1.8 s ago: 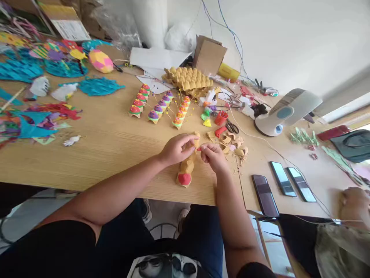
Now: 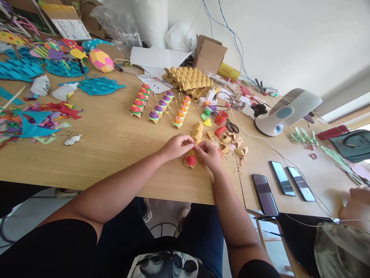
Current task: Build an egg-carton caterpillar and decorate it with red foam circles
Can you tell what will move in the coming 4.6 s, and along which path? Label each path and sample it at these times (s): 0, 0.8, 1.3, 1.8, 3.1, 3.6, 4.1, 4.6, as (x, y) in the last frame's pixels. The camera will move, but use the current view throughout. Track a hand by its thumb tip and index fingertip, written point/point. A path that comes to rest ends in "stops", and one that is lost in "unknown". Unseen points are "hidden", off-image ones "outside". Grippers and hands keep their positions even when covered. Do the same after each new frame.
yellow egg-carton strip: (195, 141) (195, 142) (196, 139) (196, 137) (199, 134) stops
left hand: (193, 145)/(193, 146) (194, 147)/(191, 145) (196, 142)/(195, 140) (194, 141)/(194, 138) (198, 141)/(195, 138) (196, 141)/(194, 138) (196, 140)/(194, 138) (200, 149)/(197, 139)
right hand: (193, 146)/(197, 149) (199, 143)/(200, 144) (202, 142)/(203, 142) (204, 139)/(201, 141) (200, 144)/(199, 138) stops

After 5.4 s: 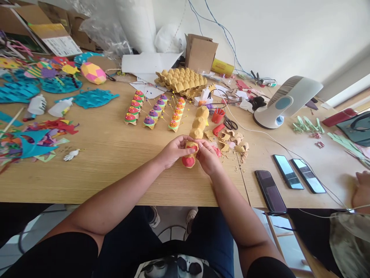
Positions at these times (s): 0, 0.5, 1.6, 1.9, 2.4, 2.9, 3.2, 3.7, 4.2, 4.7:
left hand: (196, 150)/(193, 141) (193, 146)/(190, 142) (194, 146)/(193, 140) (194, 145)/(194, 140) (195, 149)/(192, 139) (193, 145)/(192, 138) (191, 143)/(192, 138) (193, 149)/(194, 138) (192, 146)/(193, 138) (191, 145)/(192, 137)
right hand: (199, 143)/(196, 142) (194, 146)/(194, 144) (196, 145)/(196, 142) (195, 145)/(197, 143) (202, 140)/(194, 141) (201, 141)/(195, 141) (199, 143)/(196, 141) (201, 143)/(198, 141) (192, 148)/(195, 140) (196, 148)/(195, 140)

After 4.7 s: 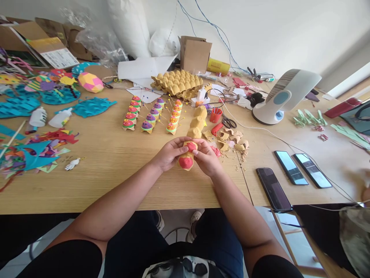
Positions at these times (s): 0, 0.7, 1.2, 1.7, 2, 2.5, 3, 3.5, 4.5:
right hand: (193, 150)/(193, 142) (200, 144)/(196, 142) (193, 150)/(193, 141) (201, 142)/(190, 140) (202, 141)/(191, 141) (203, 141)/(194, 142) (195, 147)/(195, 142) stops

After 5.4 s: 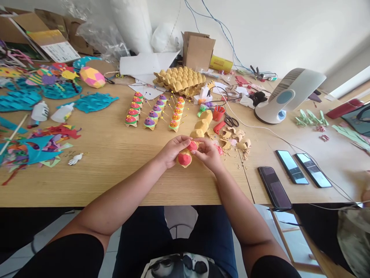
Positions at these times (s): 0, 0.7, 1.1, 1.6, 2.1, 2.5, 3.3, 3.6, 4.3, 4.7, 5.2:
right hand: (190, 152)/(192, 142) (190, 150)/(196, 143) (199, 142)/(197, 137) (199, 145)/(199, 140) (200, 144)/(200, 139) (197, 146)/(198, 141) (196, 145)/(200, 142) (199, 144)/(203, 142) (196, 146)/(201, 144) (199, 144)/(202, 142) (199, 144)/(202, 142)

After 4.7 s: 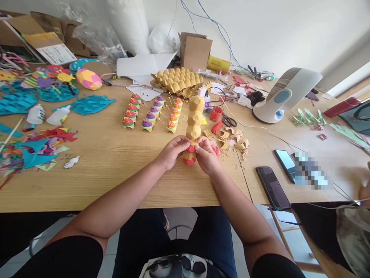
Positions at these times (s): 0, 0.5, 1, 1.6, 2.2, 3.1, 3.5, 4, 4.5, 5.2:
left hand: (190, 143)/(188, 142) (190, 143)/(189, 142) (192, 145)/(189, 143) (189, 142)/(189, 141) (191, 143)/(190, 142) (188, 140)/(188, 140) (187, 139)/(187, 139) (187, 140)/(188, 140) (183, 136)/(189, 138) (191, 151)/(192, 138)

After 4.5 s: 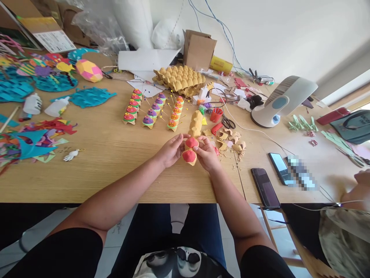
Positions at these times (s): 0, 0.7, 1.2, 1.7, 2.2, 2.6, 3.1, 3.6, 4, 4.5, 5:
small red foam piece: (192, 143) (194, 143) (192, 144) (192, 144) (193, 143) (193, 143) (191, 146) (193, 149) (195, 150) (192, 150) (191, 152)
left hand: (185, 135)/(189, 137) (192, 150)/(192, 138) (192, 149)/(191, 137) (189, 143)/(189, 139) (190, 146)/(191, 139) (189, 144)/(190, 139) (190, 142)/(189, 136) (193, 147)/(189, 141) (194, 148)/(189, 142) (192, 145)/(185, 143) (192, 145)/(184, 144)
right hand: (194, 147)/(198, 140) (194, 147)/(200, 141) (196, 145)/(197, 141) (193, 149)/(193, 139) (194, 148)/(194, 139) (194, 148)/(193, 138) (196, 148)/(194, 141) (196, 146)/(204, 143) (198, 144)/(205, 144) (196, 146)/(203, 143) (196, 146)/(201, 144)

